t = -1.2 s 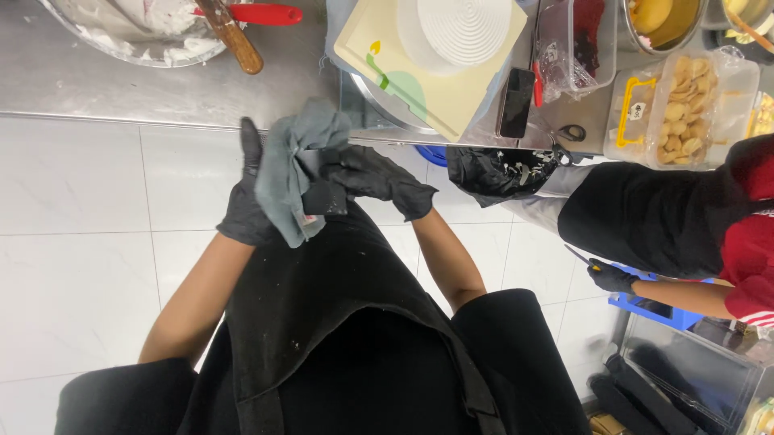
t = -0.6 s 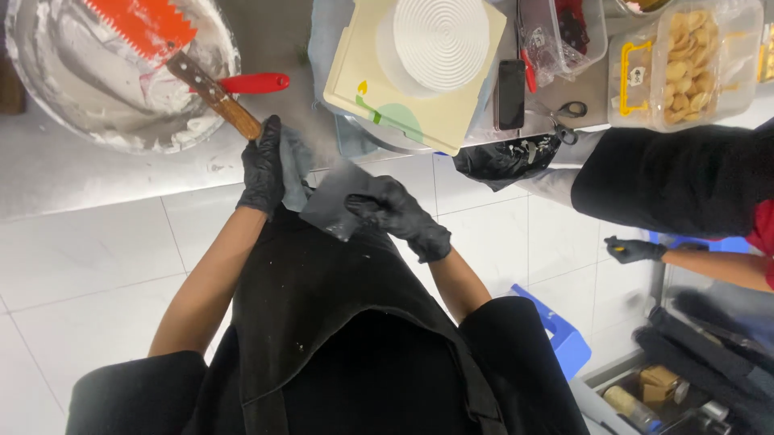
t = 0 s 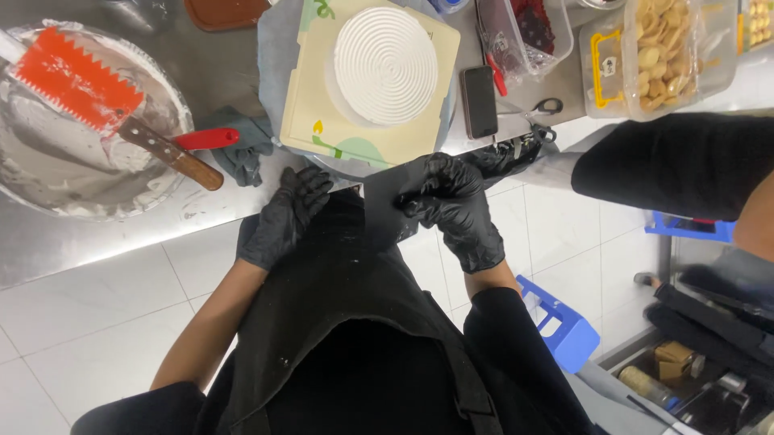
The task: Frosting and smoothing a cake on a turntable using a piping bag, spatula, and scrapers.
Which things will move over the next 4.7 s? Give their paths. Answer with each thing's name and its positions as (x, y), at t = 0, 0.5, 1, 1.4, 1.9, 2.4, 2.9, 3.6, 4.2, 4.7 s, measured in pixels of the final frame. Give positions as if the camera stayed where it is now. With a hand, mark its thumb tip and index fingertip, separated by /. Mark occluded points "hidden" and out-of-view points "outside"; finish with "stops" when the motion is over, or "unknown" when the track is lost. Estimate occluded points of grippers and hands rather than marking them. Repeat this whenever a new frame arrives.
black plastic scraper: (393, 205) (454, 58) (436, 43) (429, 46) (424, 38) (429, 47) (425, 51) (558, 16) (461, 66) (427, 51)
white frosted cake on square board: (381, 70) (391, 24) (395, 15) (385, 30) (382, 15) (394, 19) (376, 34) (397, 16) (386, 9) (366, 18)
metal turntable with blue-grey mat: (360, 91) (365, 57) (366, 56) (356, 59) (359, 51) (361, 53) (355, 62) (364, 51) (356, 50) (346, 54)
left hand: (286, 172)/(316, 170) (271, 138)/(306, 119) (303, 130)/(321, 120) (277, 125)/(301, 120) (243, 112)/(294, 100) (236, 110)/(274, 89) (268, 110)/(291, 105) (248, 93)/(284, 88) (331, 138)/(310, 114) (261, 111)/(296, 105)
right hand: (412, 205)/(419, 174) (473, 47)/(482, 44) (447, 38)/(461, 33) (439, 36)/(452, 39) (434, 28)/(447, 32) (440, 39)/(451, 44) (435, 42)/(448, 47) (570, 13)/outside (474, 85)/(476, 77) (433, 82)/(437, 60)

